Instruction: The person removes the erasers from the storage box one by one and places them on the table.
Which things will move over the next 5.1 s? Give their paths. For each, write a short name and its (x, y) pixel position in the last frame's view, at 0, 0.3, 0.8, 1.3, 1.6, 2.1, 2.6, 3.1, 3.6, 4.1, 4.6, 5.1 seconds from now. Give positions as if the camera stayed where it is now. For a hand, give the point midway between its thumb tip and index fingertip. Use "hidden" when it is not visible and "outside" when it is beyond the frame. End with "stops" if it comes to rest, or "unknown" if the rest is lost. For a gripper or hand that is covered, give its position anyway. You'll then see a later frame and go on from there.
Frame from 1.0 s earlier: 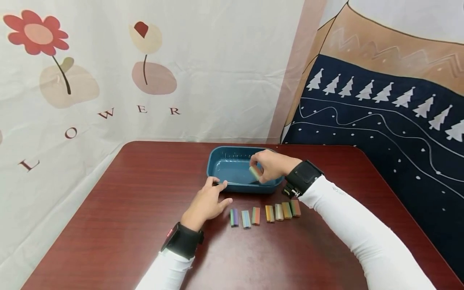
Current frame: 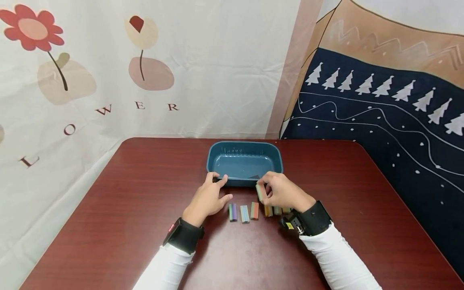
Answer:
pink and green eraser: (260, 193) (254, 195) (247, 195) stops
right hand: (262, 193) (255, 196) (249, 196) (250, 201) (249, 201) (248, 197) (247, 174) (244, 165) (248, 179) (238, 178) (229, 180) (230, 178)

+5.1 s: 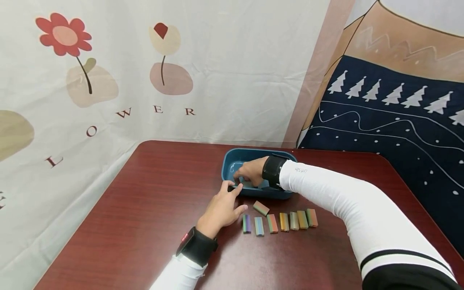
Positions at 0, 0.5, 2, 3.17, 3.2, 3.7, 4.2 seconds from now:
pale blue-green eraser: (246, 183) (250, 178) (284, 198) (274, 204) stops
right hand: (246, 186) (249, 180) (285, 199) (277, 207) (277, 207) (277, 205) (278, 185)

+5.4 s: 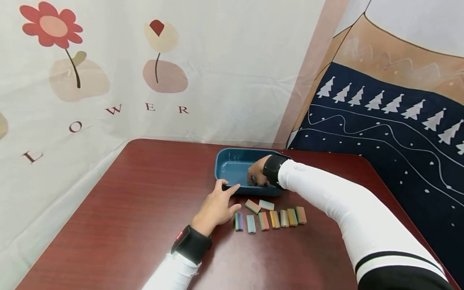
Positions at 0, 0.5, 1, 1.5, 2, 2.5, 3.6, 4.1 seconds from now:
dark gray eraser: hidden hidden (248, 184) (249, 182) (252, 171) (269, 174) (292, 199) (288, 199)
right hand: (259, 188) (258, 187) (257, 188) (256, 186) (253, 180) (267, 179) (295, 196) (291, 194)

